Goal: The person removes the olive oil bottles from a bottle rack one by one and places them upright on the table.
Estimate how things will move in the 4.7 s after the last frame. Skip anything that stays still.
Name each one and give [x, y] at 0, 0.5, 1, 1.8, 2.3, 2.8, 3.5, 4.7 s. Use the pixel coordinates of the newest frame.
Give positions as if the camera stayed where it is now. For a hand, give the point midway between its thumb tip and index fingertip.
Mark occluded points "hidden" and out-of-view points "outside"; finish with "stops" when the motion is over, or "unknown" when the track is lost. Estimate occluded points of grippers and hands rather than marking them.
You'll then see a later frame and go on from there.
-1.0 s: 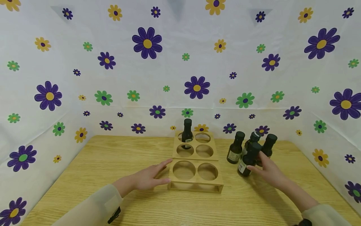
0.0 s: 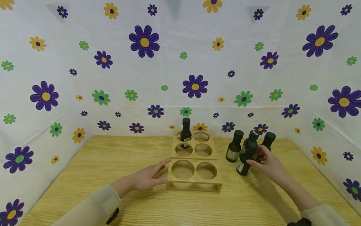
dark green olive oil bottle: [186, 132] [186, 132] [186, 132] [186, 132] [186, 132] [185, 132] [186, 133] [190, 124]
right hand: [249, 153] [246, 138] [221, 134] [195, 126] [189, 126] [186, 128] [186, 129] [190, 123]

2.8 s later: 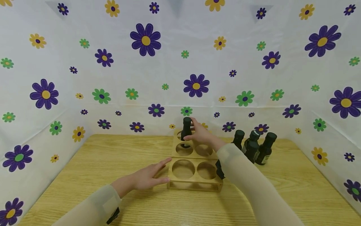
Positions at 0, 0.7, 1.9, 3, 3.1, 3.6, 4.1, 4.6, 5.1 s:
dark green olive oil bottle: [186, 132] [186, 132] [191, 123] [210, 129] [213, 131] [228, 140] [247, 154] [262, 165] [268, 164]
right hand: [186, 127] [187, 128] [191, 122] [210, 130] [212, 132] [228, 143] [245, 155] [258, 162] [265, 162]

